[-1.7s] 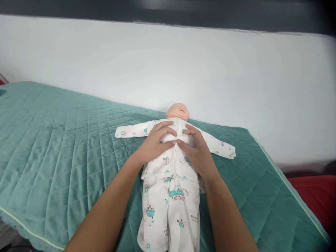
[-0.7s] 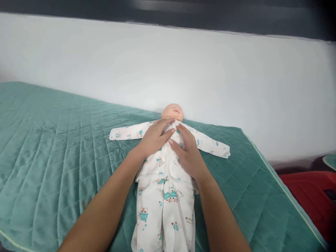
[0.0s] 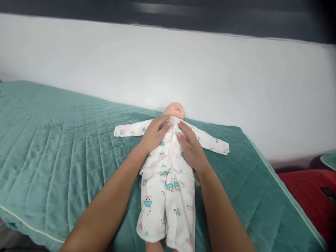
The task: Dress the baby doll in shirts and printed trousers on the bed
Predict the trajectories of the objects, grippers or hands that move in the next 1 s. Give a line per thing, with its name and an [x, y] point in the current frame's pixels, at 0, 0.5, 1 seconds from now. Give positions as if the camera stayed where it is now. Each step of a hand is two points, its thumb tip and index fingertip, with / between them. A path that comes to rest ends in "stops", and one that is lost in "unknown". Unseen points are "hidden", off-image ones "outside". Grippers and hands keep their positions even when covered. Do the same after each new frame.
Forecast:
left hand: [171, 124]/[173, 118] [158, 188]/[166, 180] [138, 241]/[144, 229]
right hand: [178, 134]/[177, 123] [185, 187]/[187, 164] outside/[162, 250]

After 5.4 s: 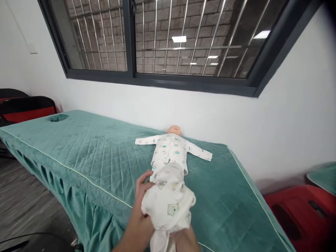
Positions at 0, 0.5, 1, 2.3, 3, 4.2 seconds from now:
cream garment with green prints: [169, 204] [234, 183] hidden [229, 178] stops
right hand: [152, 217]/[169, 177] [226, 180]/[238, 168] unknown

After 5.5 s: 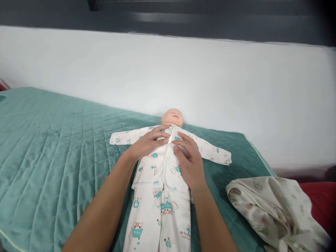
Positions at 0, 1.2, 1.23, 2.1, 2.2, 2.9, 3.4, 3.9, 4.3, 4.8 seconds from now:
white shirt with teal prints: [166, 157] [166, 156] [167, 156] [167, 157] [166, 157] [166, 156] [167, 156] [166, 155] [167, 155] [146, 148]
left hand: [171, 140]/[174, 141] [170, 133]/[164, 142] [170, 134]/[163, 144] [166, 163]/[169, 159] [166, 163]/[169, 160] [165, 163]/[170, 158] [167, 162]/[168, 158] [169, 161]/[165, 158] [168, 159]/[164, 158] [146, 129]/[144, 132]
right hand: [176, 146]/[172, 143] [177, 146]/[177, 138] [177, 146]/[177, 138] [171, 158]/[175, 137] [171, 159]/[174, 137] [168, 159]/[173, 137] [168, 158]/[172, 137] [169, 158]/[172, 137] [169, 157]/[168, 149] [207, 145]/[212, 144]

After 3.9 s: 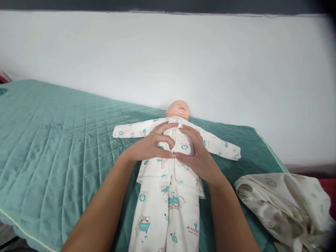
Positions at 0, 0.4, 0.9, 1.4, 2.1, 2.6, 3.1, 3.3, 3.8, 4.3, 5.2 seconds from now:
baby doll: [174, 147] [174, 147] [174, 147] [174, 147] [174, 147] [174, 147] [174, 147] [178, 145] [184, 147] [178, 147] [181, 151]
white shirt with teal prints: [173, 150] [174, 150] [151, 142] [141, 146] [135, 154] [132, 148] [129, 152] [127, 154] [137, 155] [130, 157] [226, 169]
left hand: [176, 156]/[171, 153] [175, 153]/[170, 152] [151, 121]/[149, 125] [143, 124]/[142, 125] [144, 122]/[147, 119] [141, 123]/[141, 120] [139, 122]/[142, 118] [136, 122]/[141, 117] [131, 129]/[137, 121] [138, 129]/[140, 118] [199, 133]/[198, 132]
right hand: [176, 152]/[180, 130] [176, 152]/[175, 143] [218, 139]/[223, 138] [205, 138]/[206, 138] [204, 132]/[199, 126] [191, 121]/[186, 115] [144, 130]/[144, 125] [146, 128]/[143, 122] [154, 124]/[151, 120] [144, 128]/[143, 121] [206, 142]/[203, 131]

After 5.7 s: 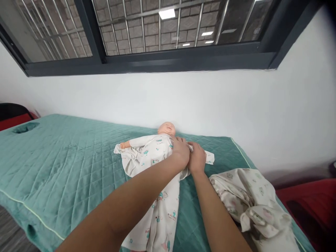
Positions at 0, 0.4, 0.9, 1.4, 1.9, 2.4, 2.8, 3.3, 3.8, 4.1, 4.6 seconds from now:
baby doll: [162, 157] [157, 155] [156, 154] [151, 152] [145, 151] [148, 154] [154, 150] stops
white shirt with teal prints: [185, 170] [183, 163] [183, 164] [182, 163] [179, 161] [179, 163] [178, 160] stops
white trousers with teal prints: [160, 202] [160, 202] [160, 202] [160, 202] [160, 202] [160, 202] [160, 202] [160, 202] [149, 178] [149, 181] [147, 184]
left hand: [184, 153]/[184, 145] [177, 148]/[179, 144] [181, 150]/[183, 146] [174, 142]/[177, 140] [169, 140]/[171, 138] [171, 145]/[174, 140] [132, 163]/[128, 153] [141, 140]/[139, 135] [147, 143]/[148, 134] [148, 146]/[147, 140] [144, 146]/[147, 148]
right hand: [190, 147]/[187, 143] [193, 149]/[191, 143] [190, 148]/[189, 146] [196, 149]/[192, 146] [197, 147]/[196, 145] [200, 147]/[202, 144] [184, 143]/[183, 141] [168, 146]/[168, 146] [166, 145]/[168, 144] [167, 145]/[169, 144] [155, 152]/[158, 142]

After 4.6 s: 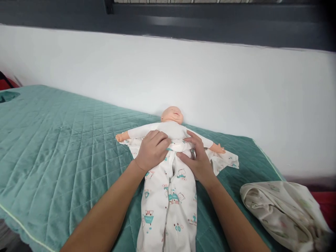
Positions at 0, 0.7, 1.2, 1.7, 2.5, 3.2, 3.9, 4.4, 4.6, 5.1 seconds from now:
white trousers with teal prints: [170, 194] [169, 206] [169, 214] [170, 215] [172, 214] [168, 227] [169, 238] outside hidden hidden
left hand: [167, 144]/[169, 145] [156, 159]/[149, 162] [159, 177]/[152, 166] [162, 166]/[159, 159] [158, 190]/[155, 188] [155, 207]/[154, 196] outside/[156, 223] outside unknown
right hand: [180, 153]/[184, 140] [183, 158]/[185, 161] [188, 178]/[187, 178] [189, 181]/[192, 172] [188, 184]/[191, 182] [190, 206]/[189, 209] outside unknown

